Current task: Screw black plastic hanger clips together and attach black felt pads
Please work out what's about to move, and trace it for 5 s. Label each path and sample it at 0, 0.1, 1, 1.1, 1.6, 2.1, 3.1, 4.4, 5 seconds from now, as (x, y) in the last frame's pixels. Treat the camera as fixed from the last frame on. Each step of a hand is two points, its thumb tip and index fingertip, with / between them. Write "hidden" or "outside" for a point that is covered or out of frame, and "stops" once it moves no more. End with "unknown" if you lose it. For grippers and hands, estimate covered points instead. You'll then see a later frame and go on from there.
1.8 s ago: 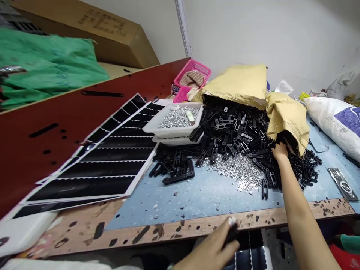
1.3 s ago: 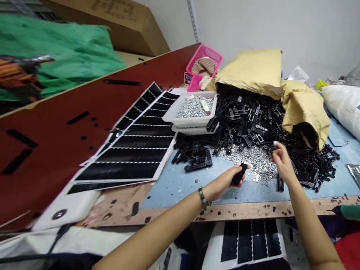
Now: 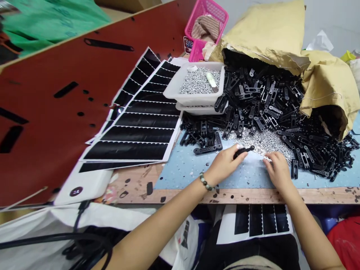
black plastic hanger clip: (242, 152) (241, 151) (251, 168) (252, 167) (247, 167) stops
black plastic hanger clip: hidden hidden (287, 138) (284, 139) (267, 143) (254, 131) (255, 143) (247, 156) (247, 162)
left hand: (248, 155)/(246, 154) (243, 153)/(244, 151) (250, 171)/(256, 166) (257, 166)/(263, 154) (271, 154)/(266, 153) (259, 138)/(259, 140) (256, 149)/(250, 152) (247, 156)/(251, 159) (247, 152)/(252, 144)
right hand: (263, 159)/(261, 157) (261, 160)/(260, 162) (289, 147)/(291, 140) (289, 146)/(287, 141) (272, 151)/(267, 153) (296, 124)/(292, 120) (259, 156)/(259, 158) (255, 163)/(251, 161) (261, 130)/(257, 125)

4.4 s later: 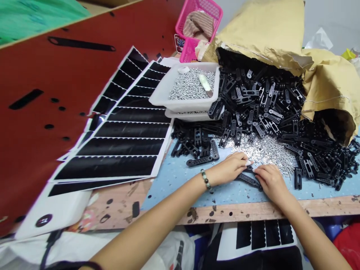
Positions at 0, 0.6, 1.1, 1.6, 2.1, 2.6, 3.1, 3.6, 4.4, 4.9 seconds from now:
black plastic hanger clip: (249, 170) (251, 181) stops
black plastic hanger clip: hidden (260, 131) (261, 152) (273, 141) (268, 156) (249, 156) (253, 168) (256, 180) stops
black plastic hanger clip: hidden hidden hidden hidden hidden hidden hidden (288, 134) (271, 138) (270, 157)
left hand: (249, 166)/(252, 170) (248, 163)/(254, 153) (259, 160)/(255, 159) (269, 147)/(267, 148) (268, 159)/(260, 162) (246, 156)/(246, 157) (251, 166)/(252, 169) (256, 152)/(259, 142) (263, 137)/(258, 139) (268, 159)/(266, 159)
right hand: (257, 174)/(253, 172) (263, 137)/(259, 131) (300, 124)/(304, 125) (287, 140)/(287, 131) (268, 154)/(267, 151) (257, 166)/(258, 169) (261, 173)/(256, 171) (277, 136)/(275, 130) (304, 126)/(307, 118) (277, 145)/(277, 139)

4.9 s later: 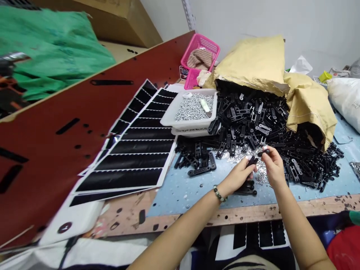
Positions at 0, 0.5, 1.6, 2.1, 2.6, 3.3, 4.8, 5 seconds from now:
black plastic hanger clip: (251, 161) (248, 162) (244, 174) (241, 178) stops
black plastic hanger clip: hidden hidden hidden (259, 139) (246, 147) (251, 155) (245, 169) (245, 173)
left hand: (257, 166)/(255, 167) (253, 165)/(248, 168) (241, 174)/(247, 175) (240, 158)/(244, 149) (256, 150)/(252, 151) (256, 160)/(255, 157) (242, 167)/(245, 170) (241, 168)/(245, 170)
right hand: (262, 154)/(263, 149) (255, 163)/(256, 159) (252, 179)/(247, 179) (260, 144)/(260, 139) (286, 137)/(285, 133) (255, 157)/(255, 157) (251, 175)/(248, 174) (251, 175)/(247, 175)

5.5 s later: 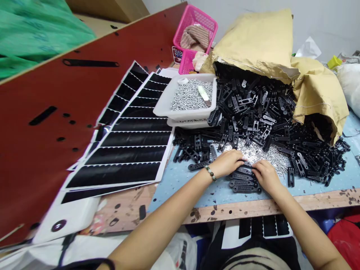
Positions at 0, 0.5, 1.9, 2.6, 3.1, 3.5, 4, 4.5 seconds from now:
right hand: (253, 170)/(250, 169) (254, 168)/(251, 167) (255, 172)/(252, 172) (256, 173)/(253, 172) (256, 170)/(253, 170) (254, 171)/(252, 170) (253, 173)/(251, 172) (248, 196)/(252, 177)

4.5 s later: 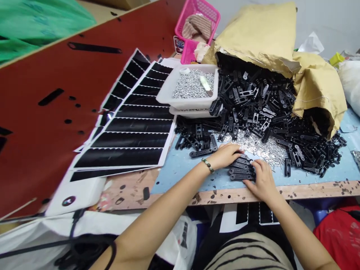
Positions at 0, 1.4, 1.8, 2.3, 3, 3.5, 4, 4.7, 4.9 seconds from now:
left hand: (239, 155)/(242, 156) (253, 141)/(255, 142) (236, 156)/(241, 153) (240, 162)/(243, 164) (242, 163)/(245, 168) (244, 163)/(246, 168) (245, 163)/(245, 166) (272, 147)/(273, 150) (272, 143)/(275, 145)
right hand: (245, 184)/(249, 167) (266, 157)/(264, 151) (250, 158)/(246, 159) (247, 158)/(243, 161) (269, 161)/(268, 160) (272, 155)/(269, 158) (276, 160)/(273, 160) (282, 161)/(280, 159) (284, 160)/(282, 160)

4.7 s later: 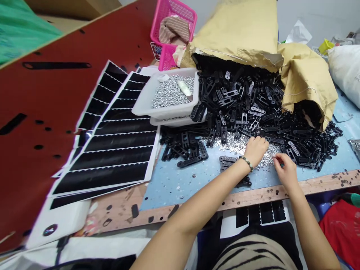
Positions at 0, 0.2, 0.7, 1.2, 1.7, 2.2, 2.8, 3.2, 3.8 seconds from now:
black plastic hanger clip: (228, 160) (228, 160) (229, 163) (236, 163) stops
left hand: (265, 145)/(267, 148) (265, 141)/(268, 143) (229, 167)/(235, 168) (239, 178)/(242, 182) (240, 168)/(244, 164) (237, 189)/(234, 154) (241, 186)/(237, 157) (243, 186)/(237, 157) (241, 182)/(236, 156)
right hand: (276, 158)/(273, 157) (277, 158)/(276, 158) (242, 174)/(239, 176) (267, 159)/(264, 156) (272, 152)/(269, 155) (269, 149)/(264, 147) (255, 171)/(254, 170) (246, 184)/(243, 184) (248, 185)/(245, 179)

